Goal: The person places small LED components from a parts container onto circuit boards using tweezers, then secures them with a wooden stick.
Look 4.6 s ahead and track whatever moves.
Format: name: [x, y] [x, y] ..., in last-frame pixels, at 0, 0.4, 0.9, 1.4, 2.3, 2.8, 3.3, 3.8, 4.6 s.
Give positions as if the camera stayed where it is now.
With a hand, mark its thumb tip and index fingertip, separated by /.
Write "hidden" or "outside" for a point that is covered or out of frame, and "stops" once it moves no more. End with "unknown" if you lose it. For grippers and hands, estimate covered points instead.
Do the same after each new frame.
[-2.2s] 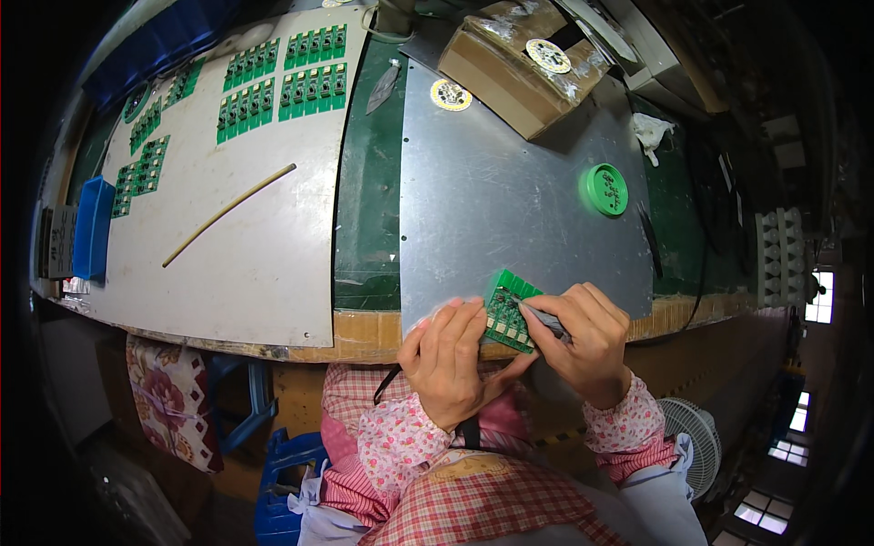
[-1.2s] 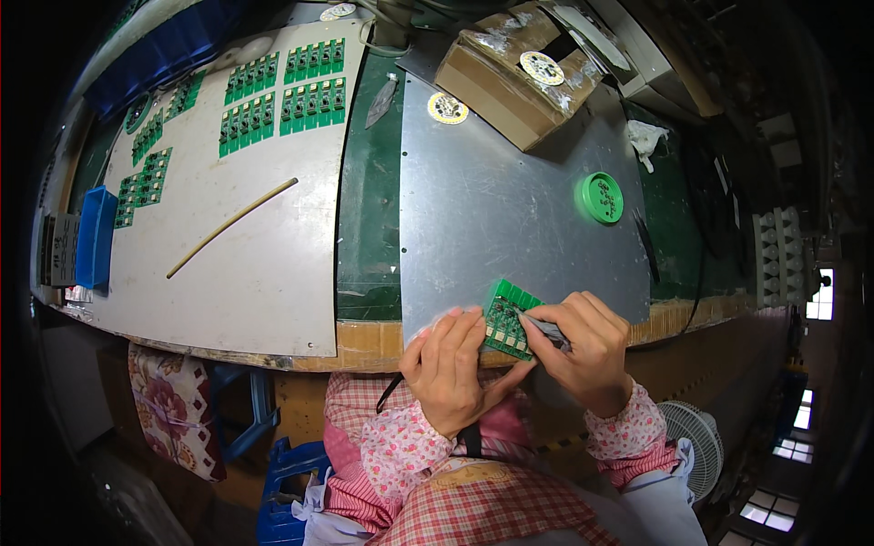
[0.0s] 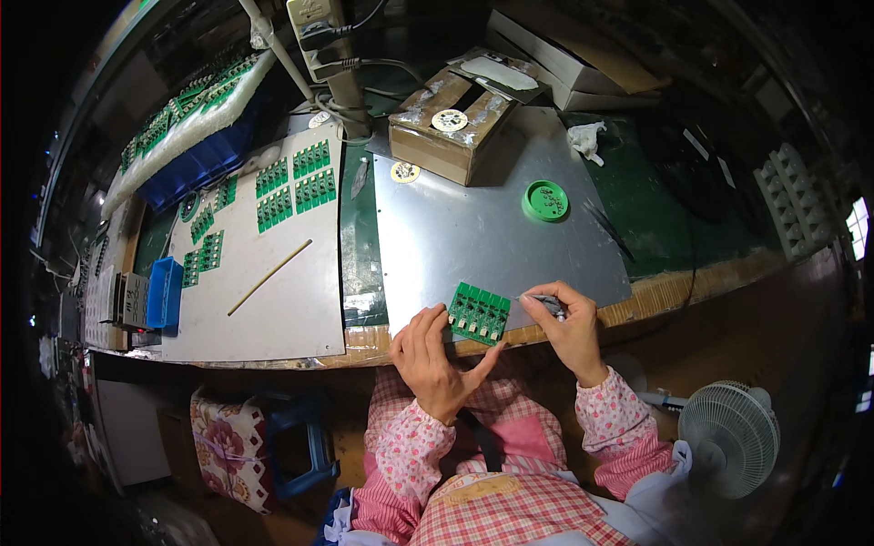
metal tweezers: [545, 302] [532, 316] [510, 322] [505, 319] [504, 316] [517, 320] [514, 320] [516, 318] [522, 318]
right hand: [527, 302]/[529, 298] [517, 316]/[523, 309] [500, 321]/[501, 309] [497, 317]/[501, 310] [498, 314]/[503, 307] [508, 318]/[511, 310] [506, 320]/[508, 311] [506, 317]/[511, 310] [511, 317]/[516, 310]

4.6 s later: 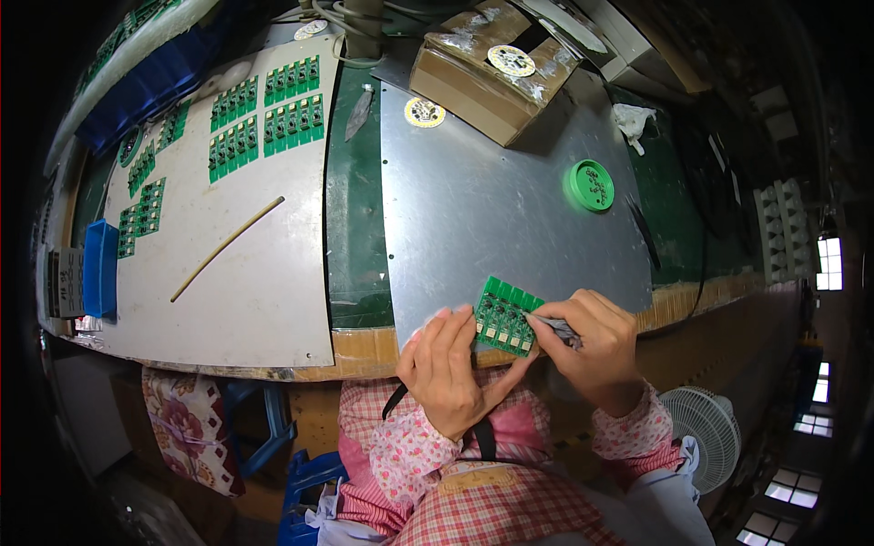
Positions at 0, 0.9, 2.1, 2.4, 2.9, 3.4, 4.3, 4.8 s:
metal tweezers: [554, 325] [553, 329] [553, 330] [568, 329] [562, 332] [561, 332] [562, 334] [588, 308]
right hand: [540, 320]/[550, 315] [541, 323]/[548, 318] [542, 325]/[553, 320] [554, 326]/[564, 321] [550, 330]/[561, 326] [548, 328]/[556, 324] [549, 331]/[557, 326] [565, 311]/[569, 304]

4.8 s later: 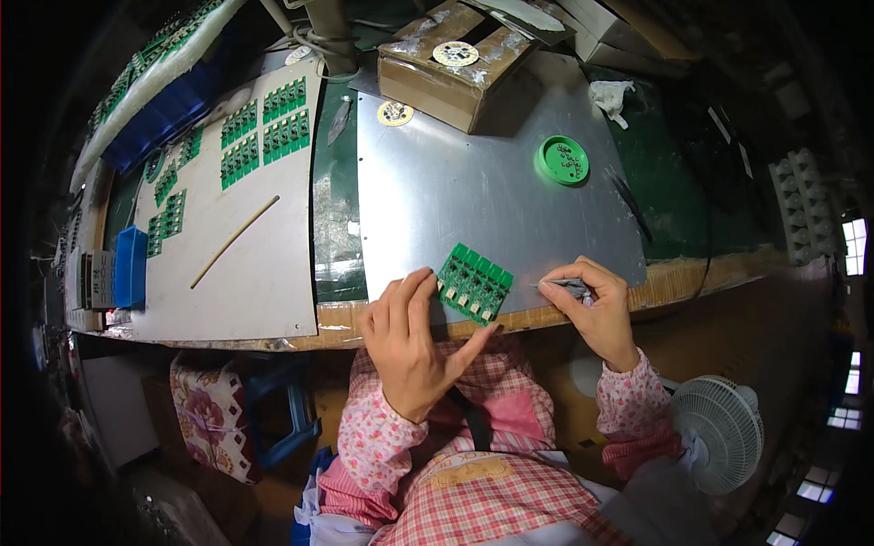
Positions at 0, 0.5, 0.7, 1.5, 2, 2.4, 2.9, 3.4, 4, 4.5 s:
metal tweezers: [568, 285] [537, 300] [532, 304] [529, 303] [533, 286] [525, 291] [523, 293] [529, 292] [535, 301] [533, 302]
left hand: [479, 322]/[425, 279] [453, 315]/[429, 254] [453, 316]/[428, 256] [456, 318]/[429, 257] [449, 326]/[448, 250] [451, 324]/[449, 250] [450, 324]/[447, 252] [452, 324]/[450, 251] stops
right hand: [543, 289]/[548, 282] [515, 298]/[521, 292] [510, 301]/[515, 294] [509, 302]/[514, 294] [514, 296]/[515, 285] [507, 304]/[509, 292] [510, 305]/[507, 292] [515, 302]/[513, 291] stops

